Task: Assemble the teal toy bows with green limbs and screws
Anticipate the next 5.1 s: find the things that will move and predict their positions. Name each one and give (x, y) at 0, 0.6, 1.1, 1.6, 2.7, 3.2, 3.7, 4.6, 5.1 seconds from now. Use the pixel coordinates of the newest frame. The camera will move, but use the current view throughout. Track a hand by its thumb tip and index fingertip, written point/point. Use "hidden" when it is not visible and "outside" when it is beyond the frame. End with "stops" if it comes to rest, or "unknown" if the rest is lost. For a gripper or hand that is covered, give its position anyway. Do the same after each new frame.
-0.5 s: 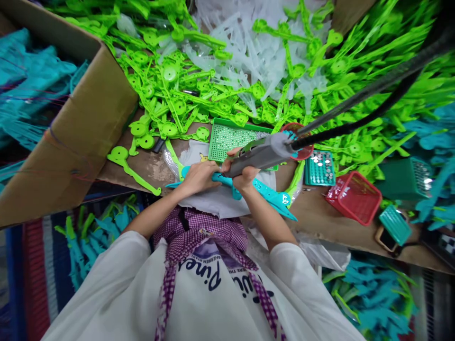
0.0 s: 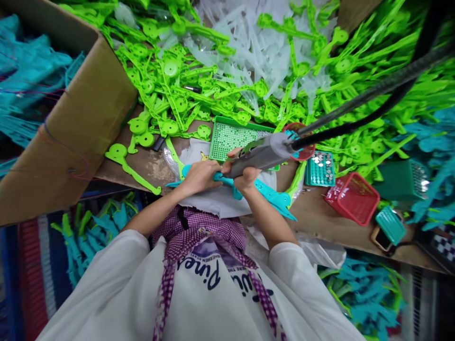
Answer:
gray electric screwdriver: (263, 154) (269, 155) (250, 157) hidden (262, 100) (343, 186) (375, 199) (381, 204) (361, 203)
teal toy bow with green limbs: (236, 188) (236, 188) (235, 188) (236, 188) (239, 183) (242, 183) (244, 182) stops
left hand: (218, 181)/(219, 175) (222, 181)/(221, 176) (219, 181)/(218, 175) (219, 181)/(220, 176) (221, 182)/(221, 173) (229, 186)/(233, 176) (229, 186)/(234, 174) (233, 186)/(233, 173) (233, 186)/(234, 173)
right hand: (249, 174)/(223, 150) (254, 174)/(225, 148) (237, 175)/(221, 162) unknown

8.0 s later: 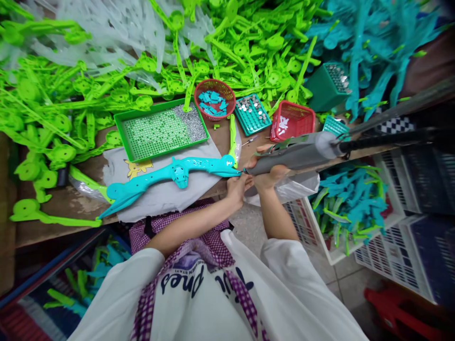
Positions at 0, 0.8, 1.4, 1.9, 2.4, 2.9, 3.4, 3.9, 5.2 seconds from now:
gray electric screwdriver: (297, 154) (277, 160) (189, 123) (97, 77) (51, 81) (61, 49) stops
teal toy bow with green limbs: (180, 172) (180, 171) (176, 172) (176, 172) (176, 172) (176, 172) (173, 173) (176, 173) (179, 189)
left hand: (251, 172)/(249, 176) (252, 176)/(246, 180) (184, 154)/(170, 111) (115, 101)/(101, 79) (99, 129)/(77, 112) (90, 196)/(77, 193) (140, 151)/(141, 147) (104, 199)/(89, 194) (99, 224)/(95, 222)
right hand: (276, 172)/(241, 153) (259, 172)/(231, 154) (185, 147)/(180, 126) (290, 113)/(286, 110) (281, 125)/(279, 125) (290, 116)/(289, 112) (206, 162)/(210, 162) (205, 164)/(209, 166) (136, 219)/(142, 230)

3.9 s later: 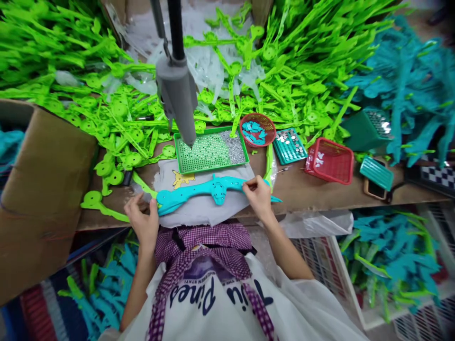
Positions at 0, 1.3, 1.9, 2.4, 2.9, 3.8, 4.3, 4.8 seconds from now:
teal toy bow with green limbs: (218, 189) (221, 204) (216, 204) (217, 200) (216, 199) (214, 192) (218, 180) (211, 186)
left hand: (154, 200)/(142, 194) (149, 223)/(143, 219) (134, 217)/(144, 211) (134, 206)/(142, 200) (152, 231)/(153, 226) (113, 214)/(112, 213) (123, 194)/(114, 192) (274, 198)/(267, 195)
right hand: (244, 184)/(247, 187) (180, 224)/(179, 236) (173, 216)/(172, 234) (265, 176)/(272, 172) (265, 176)/(274, 167) (273, 164)/(270, 168) (295, 152)/(286, 161) (292, 156)/(287, 160)

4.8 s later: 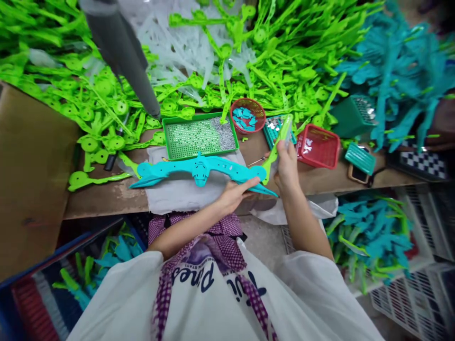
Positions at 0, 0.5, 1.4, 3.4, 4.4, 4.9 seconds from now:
teal toy bow with green limbs: (200, 170) (199, 165) (207, 169) hidden (175, 181) (184, 179)
small black-handled hammer: (116, 146) (116, 146) (116, 146) (110, 159) (178, 174) (239, 193)
left hand: (262, 180)/(256, 179) (262, 176)/(253, 175) (206, 171)/(201, 162) unknown
right hand: (280, 139)/(276, 144) (303, 134)/(287, 140) (308, 144)/(304, 151) (111, 159)/(110, 163) (193, 209)/(194, 204) (229, 197)/(229, 196)

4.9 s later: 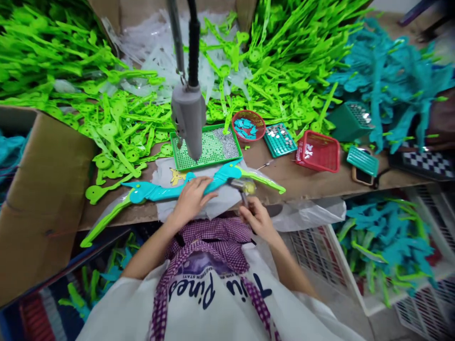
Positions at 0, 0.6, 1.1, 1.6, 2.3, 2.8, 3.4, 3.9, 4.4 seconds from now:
teal toy bow with green limbs: (191, 188) (193, 186) (192, 188) (197, 185) (201, 185) (199, 188) (187, 191) (188, 180) (201, 176)
small black-handled hammer: (245, 199) (257, 190) (259, 193) (270, 202) (172, 207) (142, 224) (141, 142) (137, 143) (137, 143)
left hand: (217, 192)/(216, 181) (218, 189)/(225, 180) (217, 188)/(224, 181) (220, 191)/(226, 180) (111, 232)/(107, 237) (111, 231)/(109, 237) (84, 247)/(79, 246) (57, 222)/(57, 216) (152, 197)/(122, 178)
right hand: (236, 203)/(236, 202) (255, 195)/(253, 202) (262, 193)/(259, 202) (263, 198)/(262, 211) (168, 211)/(178, 209) (134, 229)/(149, 220) (134, 141)/(133, 140) (168, 197)/(159, 187) (225, 171)/(220, 163)

